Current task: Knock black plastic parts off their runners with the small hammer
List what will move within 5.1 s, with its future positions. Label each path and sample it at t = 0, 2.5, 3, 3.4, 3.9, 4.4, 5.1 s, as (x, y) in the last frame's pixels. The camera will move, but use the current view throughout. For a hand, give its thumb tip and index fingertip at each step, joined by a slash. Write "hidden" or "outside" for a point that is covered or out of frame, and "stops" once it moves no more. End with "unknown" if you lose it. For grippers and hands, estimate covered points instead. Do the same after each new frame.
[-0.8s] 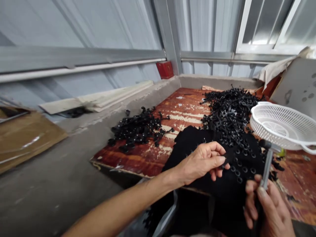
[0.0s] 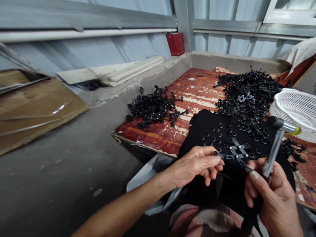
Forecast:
small hammer with yellow and black tips: (274, 151) hidden hidden (234, 154) (217, 147) (218, 146) (222, 145)
black plastic runner with parts: (234, 153) (192, 143) (192, 143) (192, 142) (192, 141) (193, 140) (194, 139)
left hand: (224, 160)/(220, 162) (200, 142)/(194, 141) (199, 142)/(194, 141) (199, 142)/(195, 140) (199, 143)/(195, 141) (198, 143)/(194, 142) (199, 142)/(194, 143)

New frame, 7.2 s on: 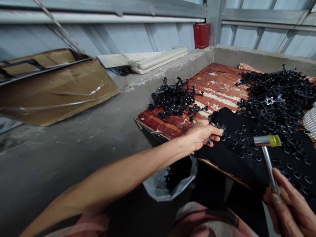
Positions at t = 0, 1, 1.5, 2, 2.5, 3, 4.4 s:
small hammer with yellow and black tips: (268, 163) (260, 156) (241, 144) (242, 144) (248, 145) (247, 145) (250, 145)
left hand: (222, 132)/(218, 130) (223, 133)/(220, 131) (223, 133)/(220, 131) (221, 131)/(219, 134) stops
right hand: (274, 194)/(276, 171) (267, 190)/(268, 167) (259, 177)/(248, 153) (259, 175)/(248, 152) (262, 178)/(256, 154) (260, 178)/(254, 154) (263, 179)/(254, 154)

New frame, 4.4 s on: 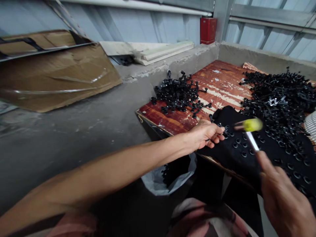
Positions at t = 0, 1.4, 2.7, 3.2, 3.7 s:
small hammer with yellow and black tips: (254, 144) (264, 144) (278, 162) (270, 154) (255, 153)
black plastic runner with parts: (218, 128) (235, 153) (228, 148) stops
left hand: (224, 130)/(223, 134) (235, 151)/(233, 157) (230, 141)/(228, 150) (228, 143)/(226, 146) (229, 145)/(225, 147)
right hand: (264, 177)/(258, 152) (260, 165)/(253, 164) (270, 185)/(265, 179) (277, 192)/(278, 168) (275, 197)/(269, 170)

